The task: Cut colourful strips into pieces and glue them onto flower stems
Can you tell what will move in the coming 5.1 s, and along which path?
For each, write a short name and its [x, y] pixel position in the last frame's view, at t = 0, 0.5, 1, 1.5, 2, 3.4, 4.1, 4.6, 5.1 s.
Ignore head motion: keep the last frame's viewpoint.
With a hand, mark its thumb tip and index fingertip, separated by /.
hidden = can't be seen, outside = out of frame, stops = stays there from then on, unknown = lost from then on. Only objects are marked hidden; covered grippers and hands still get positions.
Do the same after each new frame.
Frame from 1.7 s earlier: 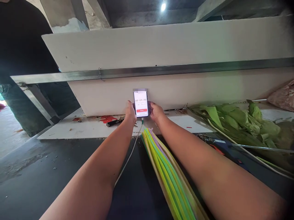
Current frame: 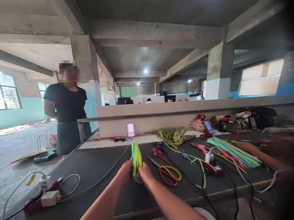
bundle of colourful pipe cleaners: [137, 161] [134, 162] [136, 161] [140, 164] [139, 167] hidden [144, 148] stops
single yellow-green pipe cleaner: hidden hidden hidden hidden [147, 164] [161, 157] [135, 170] [97, 167] [106, 179]
scissors with red and yellow handles: [163, 170] [162, 169] [161, 169] [171, 171] [171, 171] [171, 171] [171, 171] [161, 166] [170, 177]
right hand: [135, 165]/[136, 162] [156, 163]/[157, 160] [161, 166]/[161, 163] unknown

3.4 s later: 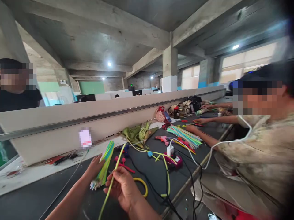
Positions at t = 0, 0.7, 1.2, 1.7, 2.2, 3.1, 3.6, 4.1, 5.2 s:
single yellow-green pipe cleaner: [113, 178] outside outside outside outside outside outside outside outside
scissors with red and yellow handles: [137, 185] [137, 185] [121, 182] [134, 192] [84, 206] [90, 208] outside outside hidden
right hand: [116, 170]/[116, 172] outside [108, 193]/[106, 187] [129, 206]/[125, 193] outside/[75, 196] [75, 212]/[78, 204] outside outside unknown

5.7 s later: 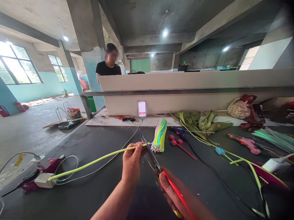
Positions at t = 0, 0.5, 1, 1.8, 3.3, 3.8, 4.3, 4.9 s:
single yellow-green pipe cleaner: [101, 159] [103, 154] [108, 150] [113, 148] [110, 151] [123, 154] [118, 155] [100, 158]
scissors with red and yellow handles: [163, 175] [164, 176] [164, 177] [165, 178] [166, 180] [165, 185] [168, 186] [189, 171]
left hand: [141, 145]/[142, 146] [142, 145]/[142, 147] [143, 146]/[143, 150] [142, 146]/[141, 149] [142, 147]/[141, 150] [143, 153]/[140, 150] [143, 149]/[141, 149] [139, 147]/[137, 148]

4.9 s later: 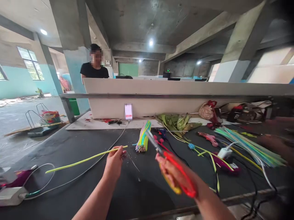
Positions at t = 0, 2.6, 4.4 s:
single yellow-green pipe cleaner: [88, 159] [108, 147] [105, 154]
scissors with red and yellow handles: [167, 163] [166, 145] hidden
left hand: [126, 146]/[124, 148] [131, 149]/[130, 151] [133, 148]/[134, 153]
right hand: [163, 156]/[161, 160] [166, 145]/[167, 146] unknown

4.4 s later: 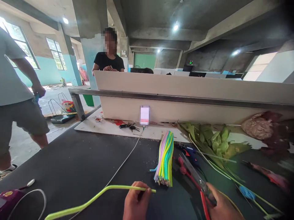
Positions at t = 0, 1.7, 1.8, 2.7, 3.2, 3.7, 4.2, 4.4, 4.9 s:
single yellow-green pipe cleaner: [103, 191] outside outside outside outside outside outside outside outside
scissors with red and yellow handles: hidden [160, 218] outside outside outside outside outside [159, 217] outside
left hand: [149, 188]/[149, 194] outside outside [133, 192]/[133, 195] [134, 189]/[133, 193] [136, 188]/[133, 193] [139, 187]/[138, 190] [141, 186]/[138, 189] [136, 185]/[131, 185]

